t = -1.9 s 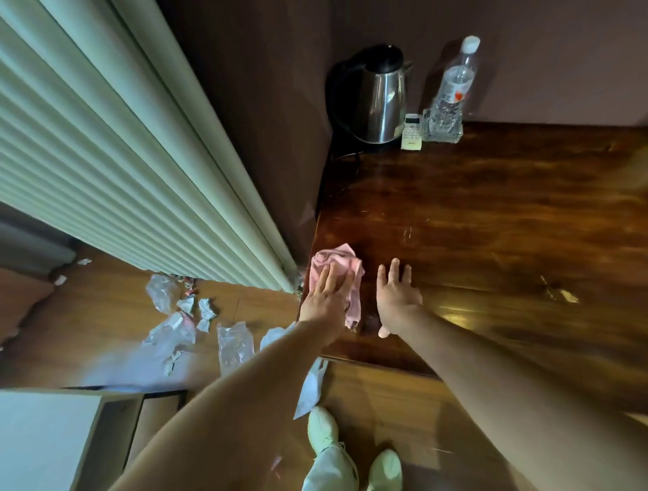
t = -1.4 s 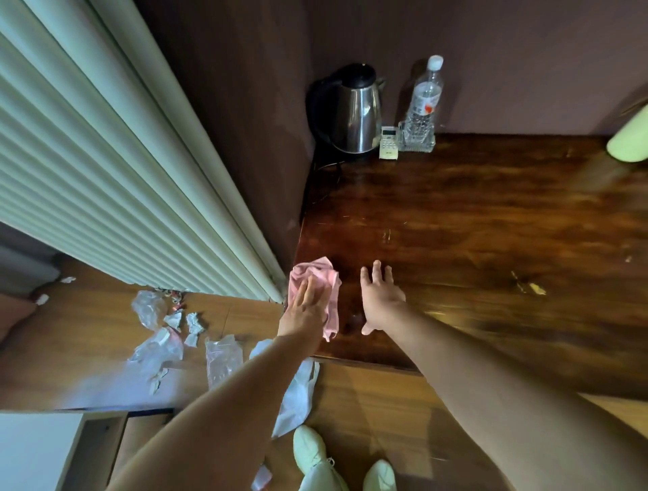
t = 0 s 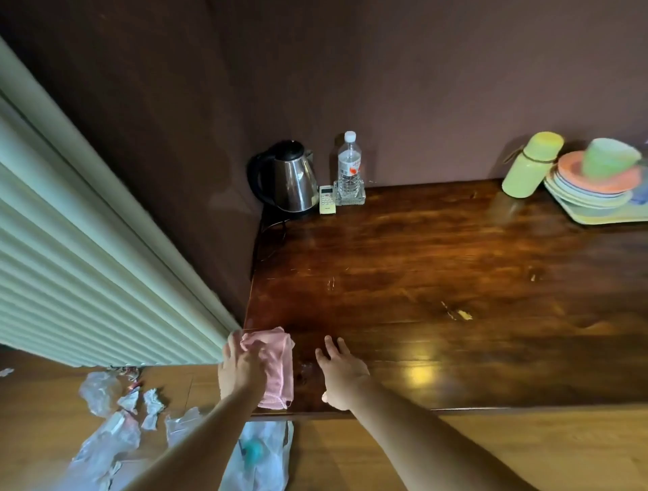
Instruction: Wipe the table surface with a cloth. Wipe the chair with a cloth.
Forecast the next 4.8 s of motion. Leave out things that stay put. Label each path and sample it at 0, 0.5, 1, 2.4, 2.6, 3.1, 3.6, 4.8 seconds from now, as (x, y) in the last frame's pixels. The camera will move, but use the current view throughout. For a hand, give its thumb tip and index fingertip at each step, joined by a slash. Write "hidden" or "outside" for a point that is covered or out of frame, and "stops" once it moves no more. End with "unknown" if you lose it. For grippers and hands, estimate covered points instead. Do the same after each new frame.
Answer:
pink cloth: (271, 366) (293, 385) (241, 256) outside outside outside outside outside
left hand: (262, 356)/(262, 343) (283, 382)/(281, 374) (250, 240)/(259, 189) outside outside outside outside outside
right hand: (330, 390)/(319, 344) (315, 403)/(321, 362) (275, 207)/(266, 196) outside outside outside outside outside

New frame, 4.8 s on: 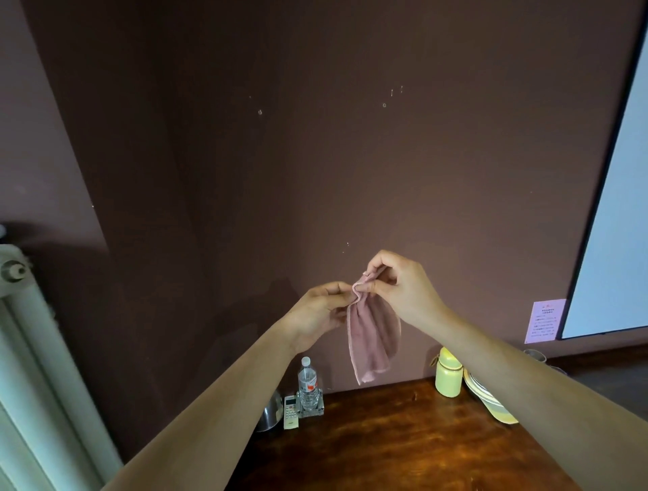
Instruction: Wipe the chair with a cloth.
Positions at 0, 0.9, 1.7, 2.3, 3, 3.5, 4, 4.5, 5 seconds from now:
pink cloth: (372, 332) (352, 349) (351, 320) (362, 357) (381, 367) (385, 358) (394, 323) (375, 320) (352, 475)
left hand: (359, 297)/(364, 298) (352, 293)/(359, 304) (331, 273)/(341, 276) (339, 271)/(346, 276) (362, 285)/(372, 285) (354, 303)/(363, 310) (339, 303)/(349, 307) (328, 248)/(342, 265) (331, 444)/(338, 445)
right hand: (358, 289)/(371, 280) (361, 296)/(357, 294) (361, 272)/(365, 275) (344, 277)/(352, 289) (358, 294)/(369, 297) (392, 338)/(405, 335) (411, 302)/(412, 312) (397, 260)/(399, 245) (371, 439)/(378, 431)

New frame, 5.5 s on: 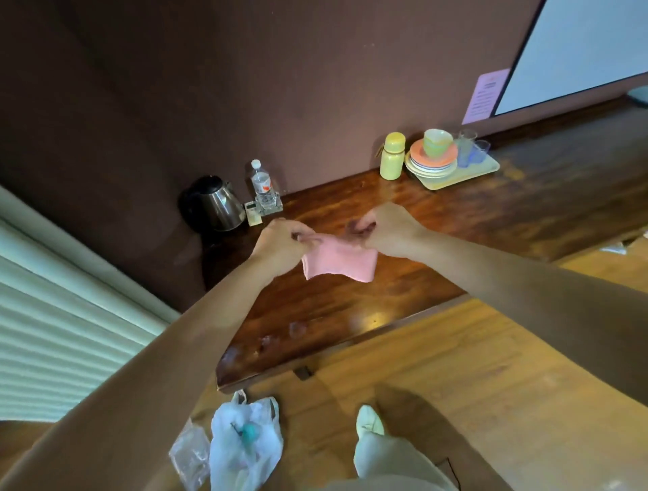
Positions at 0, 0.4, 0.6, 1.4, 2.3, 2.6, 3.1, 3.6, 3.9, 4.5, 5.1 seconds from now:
pink cloth: (339, 258) (349, 346) (384, 401) outside outside outside outside (443, 472) outside (462, 479) (448, 455)
black and teal gaming chair: hidden outside outside outside outside outside outside (565, 489) (560, 459) (533, 438) (516, 417)
left hand: (316, 240)/(319, 237) (323, 324)/(327, 328) (359, 367)/(359, 372) outside outside outside outside/(486, 484) (420, 444)/(415, 435) (425, 481)/(425, 462) outside (433, 488)/(452, 486)
right hand: (359, 238)/(354, 233) (366, 323)/(370, 329) (410, 377)/(427, 393) outside outside outside outside (466, 470)/(458, 462) (479, 490)/(470, 448) outside/(458, 463) (459, 466)/(444, 437)

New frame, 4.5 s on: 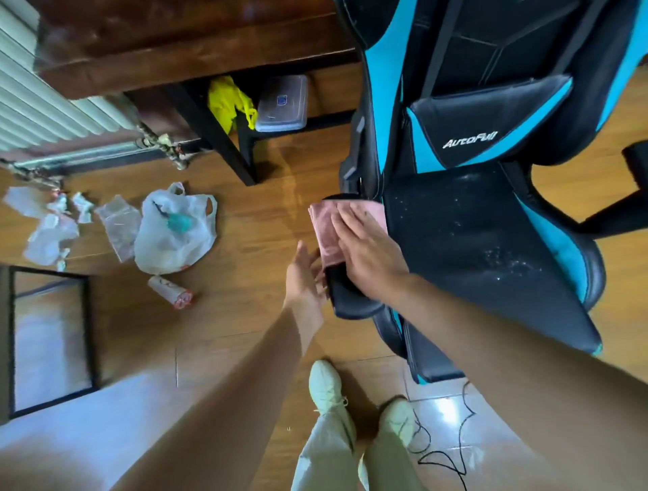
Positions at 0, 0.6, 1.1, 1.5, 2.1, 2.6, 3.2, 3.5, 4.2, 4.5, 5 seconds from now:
pink cloth: (339, 227) (330, 198) (322, 180) (330, 200) (323, 173) (378, 245) (537, 220) outside outside outside outside
black and teal gaming chair: (456, 182) (443, 157) (427, 147) (442, 139) (459, 155) (484, 157) (508, 160) (505, 159) (489, 157) (488, 156) (483, 156)
left hand: (302, 243)/(327, 250) (290, 221)/(323, 231) (296, 213)/(315, 209) (292, 210)/(300, 199) (290, 222)/(311, 227) (326, 230)/(327, 239) (469, 228)/(464, 206) (610, 295)/(575, 278) (578, 296)/(548, 267) stops
right hand: (348, 249)/(341, 209) (340, 212)/(333, 179) (331, 191)/(317, 161) (346, 224)/(327, 193) (341, 186)/(316, 164) (383, 270)/(356, 261) (559, 198)/(541, 202) outside outside outside outside

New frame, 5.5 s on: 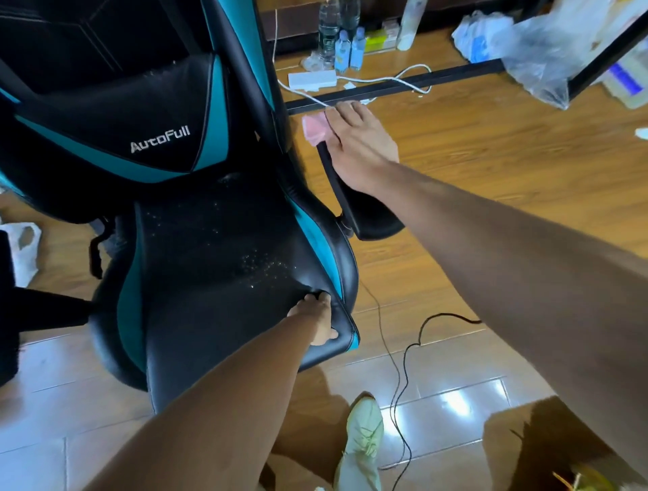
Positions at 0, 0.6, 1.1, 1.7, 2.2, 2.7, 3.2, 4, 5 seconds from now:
pink cloth: (321, 128) (322, 121) (352, 174) (369, 239) (315, 275) (282, 312) (230, 323) (206, 326) (224, 329)
black and teal gaming chair: (197, 184) (198, 185) (200, 184) (197, 188) (182, 204) (180, 212) (179, 243) (164, 243) (176, 245)
left hand: (334, 332)/(320, 297) (333, 333)/(319, 299) (325, 340)/(313, 306) (334, 328)/(318, 298) (286, 336)/(288, 319) (232, 320)/(222, 294) (191, 316)/(199, 311) (196, 323)/(199, 313) (204, 324)/(207, 316)
right hand: (334, 129)/(333, 109) (332, 121)/(329, 107) (372, 197)/(357, 180) (400, 265)/(373, 241) (332, 290)/(312, 269) (271, 330)/(280, 306) (211, 342)/(209, 327) (222, 310)/(222, 310) (230, 319)/(221, 306)

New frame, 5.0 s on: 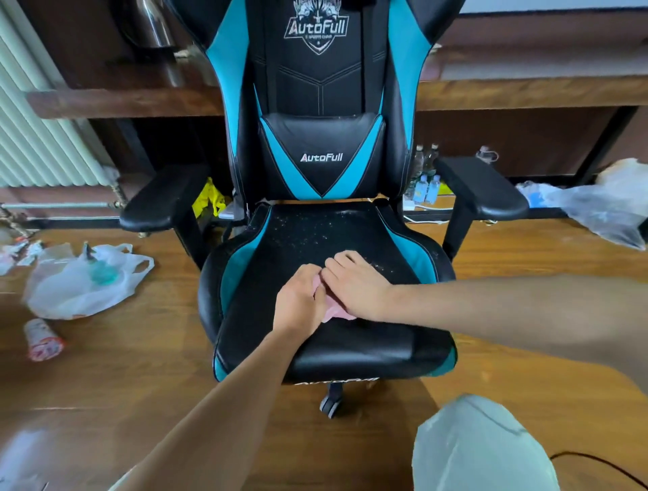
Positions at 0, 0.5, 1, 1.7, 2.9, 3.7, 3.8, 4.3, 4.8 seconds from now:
pink cloth: (331, 304) (364, 286) (387, 337) (368, 339) (267, 344) (299, 296) (338, 286) (293, 283) (317, 271)
left hand: (316, 289)/(323, 280) (341, 270)/(329, 282) (367, 314)/(363, 302) (267, 304)/(231, 288) (223, 304)/(239, 305) (259, 278)/(236, 298) (265, 281)/(241, 296) (275, 276)/(257, 287) (276, 275)/(259, 284)
right hand: (340, 295)/(335, 279) (376, 266)/(378, 271) (407, 325)/(404, 308) (379, 356)/(364, 326) (257, 377)/(233, 340) (307, 310)/(299, 282) (347, 299)/(343, 280) (290, 297)/(273, 270) (316, 285)/(301, 274)

